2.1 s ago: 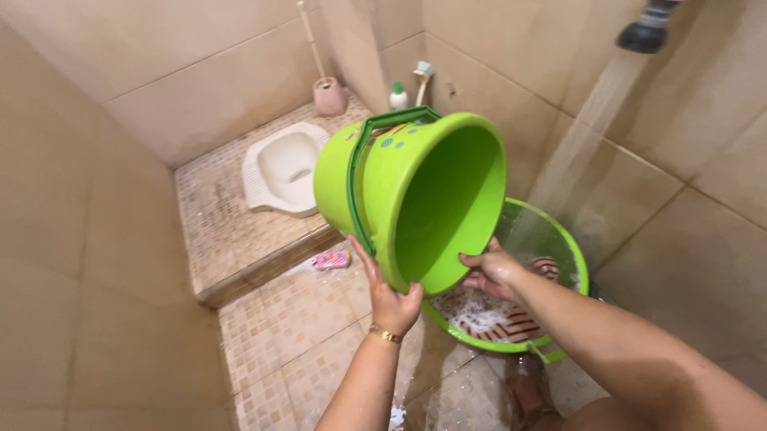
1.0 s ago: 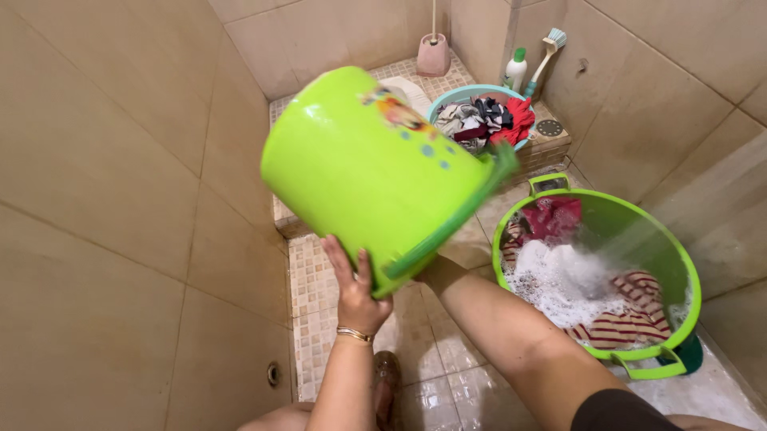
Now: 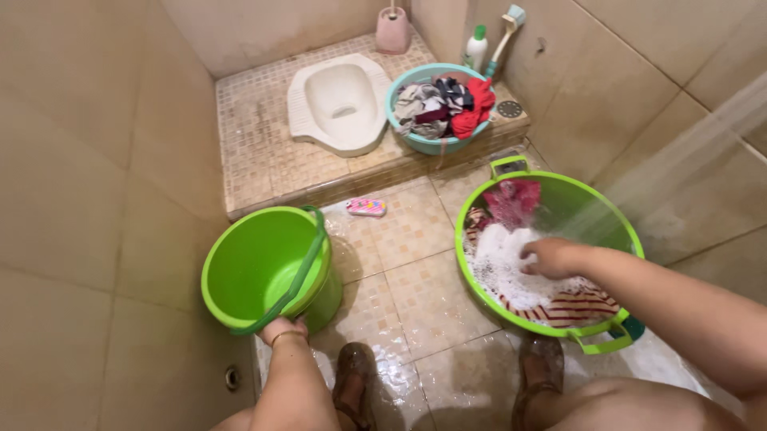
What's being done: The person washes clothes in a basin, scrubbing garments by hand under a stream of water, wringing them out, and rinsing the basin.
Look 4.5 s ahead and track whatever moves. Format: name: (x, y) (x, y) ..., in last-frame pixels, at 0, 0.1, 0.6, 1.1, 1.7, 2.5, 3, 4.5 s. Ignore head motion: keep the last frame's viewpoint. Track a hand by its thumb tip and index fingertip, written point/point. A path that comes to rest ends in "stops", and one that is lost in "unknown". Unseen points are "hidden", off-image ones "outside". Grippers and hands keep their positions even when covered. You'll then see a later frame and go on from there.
green bucket with dark green handle: (271, 271) (272, 271) (303, 241) stops
small white garment: (503, 248) (503, 248) (503, 248) (503, 248) (520, 251) (526, 245) (533, 246) (520, 248)
red and cream striped garment: (575, 306) (575, 306) (590, 264) (615, 201) (676, 188) stops
left hand: (257, 312)/(259, 315) (264, 310)/(266, 317) (377, 286)/(385, 290) (507, 227)/(499, 226) (520, 267)/(520, 269) (498, 238)/(512, 237) (511, 232)/(526, 240) (514, 252)/(506, 244)
right hand: (518, 271)/(518, 257) (535, 282)/(531, 258) (511, 285)/(504, 271) (560, 230)/(563, 224) (533, 256)/(531, 246) (538, 253)/(539, 241) (524, 246)/(526, 241) (531, 261)/(534, 258)

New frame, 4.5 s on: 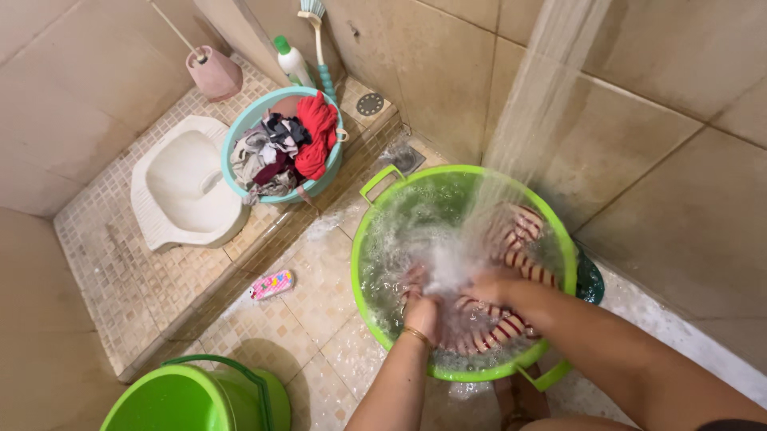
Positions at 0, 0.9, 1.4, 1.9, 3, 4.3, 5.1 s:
small white garment: (446, 278) (441, 282) (428, 298) (438, 278) (433, 276) (435, 296) (427, 295)
left hand: (438, 292)/(430, 280) (434, 299)/(433, 305) (416, 278)/(437, 273) (451, 298)/(442, 295) (432, 277)/(438, 267) (425, 283)/(439, 274) (430, 278)/(445, 269)
right hand: (461, 290)/(466, 280) (459, 273)/(461, 265) (421, 281)/(425, 281) (455, 274)/(443, 257) (456, 285)/(438, 259) (429, 271)/(435, 268) (418, 302)/(423, 294)

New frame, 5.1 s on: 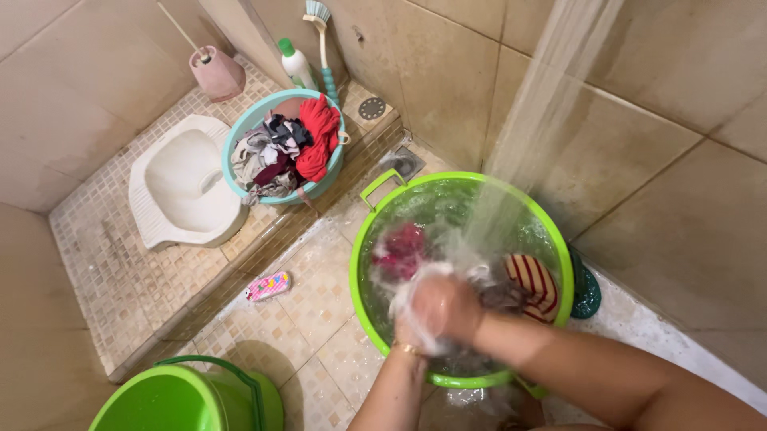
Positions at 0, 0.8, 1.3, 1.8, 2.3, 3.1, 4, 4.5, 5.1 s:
small white garment: (422, 302) (427, 308) (439, 305) (426, 301) (439, 302) (424, 295) (428, 292) (436, 288) (423, 307)
left hand: (425, 285)/(440, 276) (420, 287)/(444, 280) (412, 290)/(428, 285) (420, 283)/(443, 279) (418, 297)/(426, 290) (436, 311)/(431, 307) (409, 289)/(424, 281) (413, 288)/(418, 285) (406, 295)/(426, 290)
right hand: (413, 310)/(418, 301) (403, 344)/(398, 339) (441, 291)/(447, 289) (397, 356)/(400, 352) (456, 290)/(455, 285) (449, 298)/(433, 272) (439, 285)/(430, 272) (440, 289)/(428, 278) (432, 300)/(427, 286)

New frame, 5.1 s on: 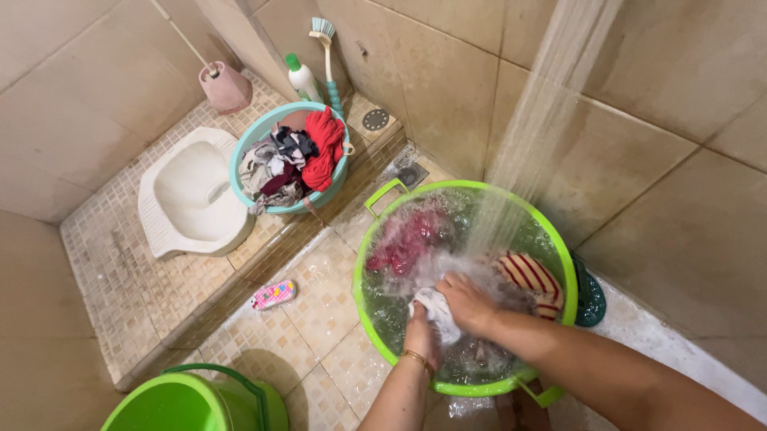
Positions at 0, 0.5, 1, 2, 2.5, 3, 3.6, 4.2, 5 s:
small white garment: (436, 311) (432, 276) (403, 270) (416, 291) (358, 204) (277, 147) stops
maroon garment: (405, 242) (405, 242) (405, 242) (405, 242) (405, 242) (405, 242) (413, 251) (421, 281) (437, 244)
left hand: (420, 299)/(439, 294) (451, 310)/(430, 262) (381, 247)/(373, 215) (403, 254)/(413, 275) (350, 272)/(365, 268) (373, 278)/(376, 272) (417, 285)/(410, 277) (436, 297)/(436, 288) (399, 276)/(396, 266)
right hand: (446, 304)/(441, 291) (442, 267)/(430, 254) (466, 245)/(446, 254) (408, 312)/(408, 306) (347, 221)/(352, 208) (337, 187)/(347, 174) (437, 284)/(438, 272) (437, 287)/(439, 276) (459, 232)/(462, 213)

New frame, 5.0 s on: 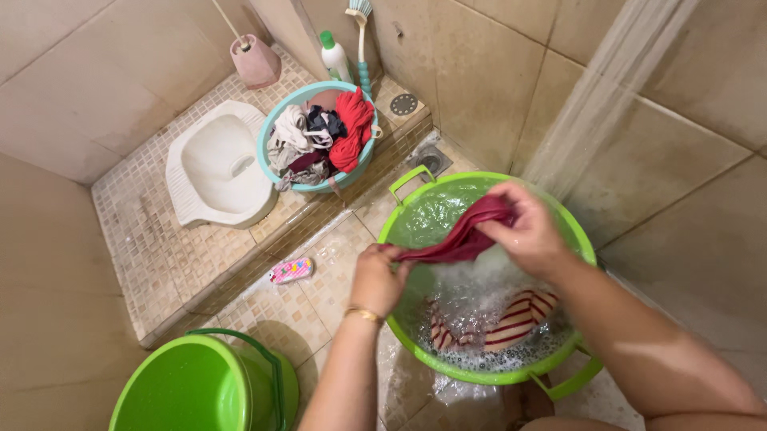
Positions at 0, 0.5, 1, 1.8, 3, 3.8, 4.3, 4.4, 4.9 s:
maroon garment: (465, 237) (466, 285) (424, 257) (452, 263) (469, 257) (437, 267) (466, 301) (464, 287) (432, 252)
left hand: (413, 266)/(410, 256) (450, 282)/(447, 282) (416, 255)/(435, 253) (447, 266)/(457, 261) (408, 262)/(412, 253) (431, 257)/(449, 258) (446, 277)/(442, 268) (443, 273)/(441, 257) (416, 226)/(427, 218)
right hand: (478, 225)/(482, 206) (455, 276)/(455, 264) (425, 261)/(434, 264) (440, 284)/(443, 283) (514, 221)/(508, 218) (433, 289)/(443, 286) (464, 272)/(464, 267) (458, 270)/(458, 263) (440, 246)/(449, 230)

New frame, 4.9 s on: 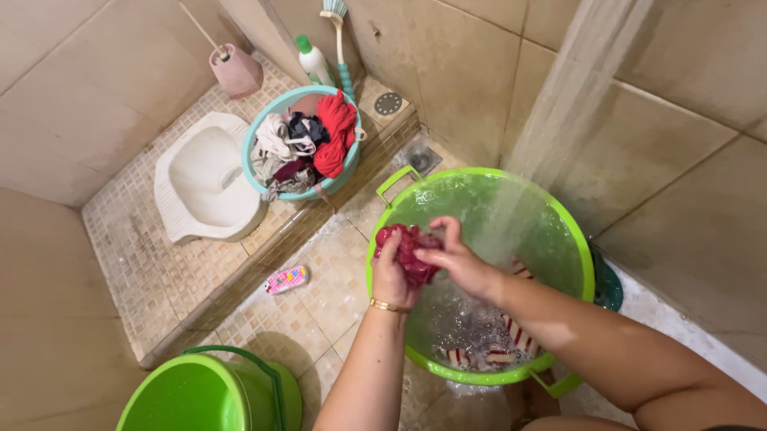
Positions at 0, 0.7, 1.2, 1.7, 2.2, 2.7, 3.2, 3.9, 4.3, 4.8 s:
maroon garment: (410, 253) (402, 266) (383, 260) (289, 115) (291, 149) stops
red and cream striped garment: (511, 333) (511, 333) (511, 333) (511, 333) (511, 333) (491, 323) (470, 279) (479, 300) (416, 241) (462, 276)
left hand: (394, 228)/(405, 218) (406, 240)/(412, 272) (335, 266)/(346, 247) (376, 271)/(380, 261) (370, 270)/(375, 263) (441, 303)/(434, 290) (460, 292)/(451, 263) (422, 274)/(419, 273) (336, 235)/(337, 245) (441, 289)/(434, 273)
right hand: (419, 246)/(427, 229) (403, 312)/(403, 296) (388, 285)/(385, 251) (289, 141)/(301, 107) (323, 198)/(320, 167) (483, 311)/(473, 283) (483, 275)/(466, 258) (486, 304)/(478, 279) (497, 279)/(484, 264) (483, 280)/(493, 266)

